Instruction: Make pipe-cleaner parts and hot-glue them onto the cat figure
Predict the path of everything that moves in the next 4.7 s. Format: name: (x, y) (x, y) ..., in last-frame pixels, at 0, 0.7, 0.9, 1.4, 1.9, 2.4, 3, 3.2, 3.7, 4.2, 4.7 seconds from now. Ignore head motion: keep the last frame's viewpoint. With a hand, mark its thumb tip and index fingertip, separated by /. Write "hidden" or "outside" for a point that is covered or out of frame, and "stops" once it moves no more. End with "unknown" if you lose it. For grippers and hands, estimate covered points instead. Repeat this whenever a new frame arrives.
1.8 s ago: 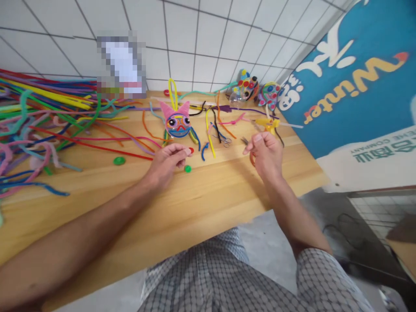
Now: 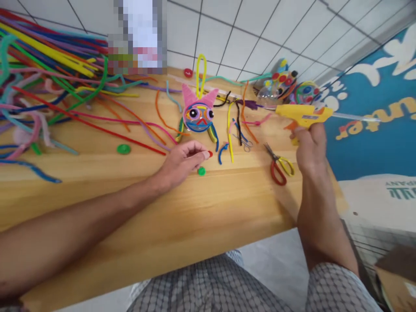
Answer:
yellow hot glue gun: (304, 114) (259, 137) (257, 139) (255, 139) stops
right hand: (289, 128)/(289, 124) (245, 148)/(248, 149) (244, 149)/(245, 148) (244, 149)/(246, 151) (244, 149)/(245, 147) (247, 149)/(248, 151) (247, 150)/(252, 155) stops

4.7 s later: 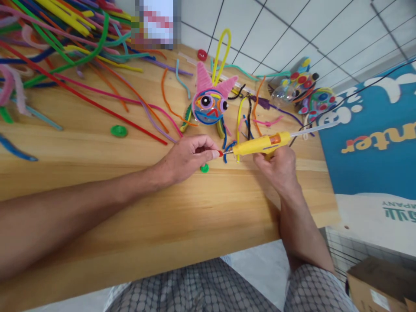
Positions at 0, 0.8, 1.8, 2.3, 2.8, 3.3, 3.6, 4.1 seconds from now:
small red button: (220, 153) (219, 150) (215, 148) (214, 145) (211, 142) (216, 148) (221, 146) (219, 149)
yellow hot glue gun: (265, 143) (281, 137) (314, 148) stops
left hand: (220, 155)/(216, 157) (221, 154)/(214, 154) (213, 150)/(209, 150) (215, 147)/(208, 147) (213, 143)/(207, 145) (220, 150)/(210, 150) (228, 149)/(215, 146) (220, 152)/(213, 150)

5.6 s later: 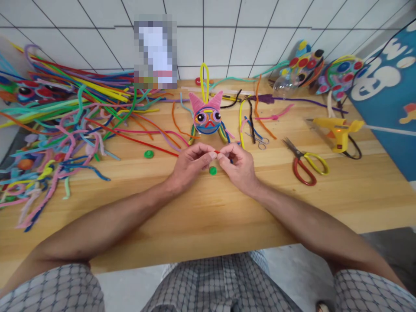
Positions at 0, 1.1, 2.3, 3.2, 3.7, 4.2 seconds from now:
small red button: (216, 152) (217, 152) (217, 151) (197, 122) (142, 153) (165, 176)
left hand: (218, 154)/(215, 155) (218, 154)/(214, 155) (218, 153)/(214, 155) (204, 128)/(200, 132) (135, 161)/(145, 149) (164, 183)/(166, 175)
right hand: (218, 155)/(221, 159) (217, 153)/(220, 158) (217, 154)/(220, 158) (219, 143)/(223, 148) (276, 165)/(265, 165) (254, 176)/(244, 174)

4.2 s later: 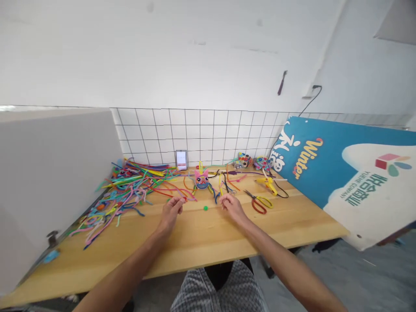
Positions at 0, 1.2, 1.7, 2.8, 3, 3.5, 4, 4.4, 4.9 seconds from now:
small red button: (185, 198) (188, 204) (208, 184) (208, 174) (208, 173) (209, 173) (210, 174) (210, 175) (211, 178)
left hand: (186, 198)/(184, 202) (189, 203)/(185, 206) (208, 182)/(205, 186) (208, 173)/(207, 176) (209, 173)/(207, 176) (209, 174)/(209, 176) (209, 177)/(210, 174) stops
right hand: (225, 201)/(221, 202) (206, 207)/(206, 209) (215, 190)/(215, 191) (210, 175)/(210, 177) (210, 174)/(210, 177) (210, 175)/(210, 176) (211, 176)/(209, 175) (211, 176)/(209, 175) (211, 179)/(210, 182)

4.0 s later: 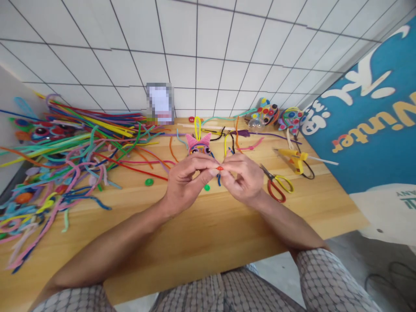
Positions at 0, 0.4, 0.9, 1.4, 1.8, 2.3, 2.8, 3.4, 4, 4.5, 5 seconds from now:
small red button: (220, 168) (219, 169) (229, 197) (233, 210) (219, 167) (221, 174) stops
left hand: (218, 173)/(222, 171) (216, 173)/(221, 169) (221, 196)/(233, 195) (226, 215)/(244, 213) (219, 172)/(220, 171) (220, 179)/(222, 178) (220, 178)/(221, 175) (218, 177)/(219, 174) (216, 176)/(218, 176) stops
right hand: (221, 168)/(219, 171) (220, 168)/(218, 171) (227, 196)/(223, 202) (228, 203)/(226, 214) (222, 169)/(219, 172) (222, 174)/(218, 175) (222, 173)/(220, 175) (221, 173)/(220, 176) (221, 179)/(222, 173) (233, 197)/(237, 199) (222, 182)/(221, 166)

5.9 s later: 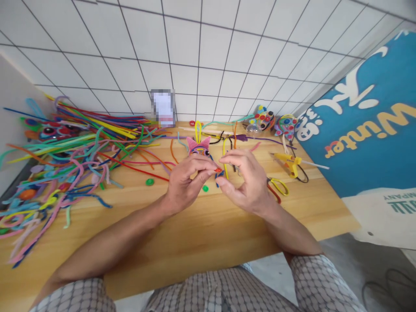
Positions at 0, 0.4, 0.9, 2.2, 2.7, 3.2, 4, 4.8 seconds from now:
left hand: (214, 171)/(218, 172) (214, 171)/(218, 172) (213, 171)/(217, 171) (218, 168)/(215, 169) (218, 165)/(213, 167) (220, 165)/(214, 167) (218, 171)/(218, 173) (218, 171)/(218, 173)
right hand: (217, 178)/(219, 164) (217, 177)/(218, 165) (217, 177)/(221, 162) (217, 179)/(212, 164) (219, 173)/(217, 160) (218, 174)/(216, 164) (223, 170)/(220, 171) (222, 170)/(219, 170)

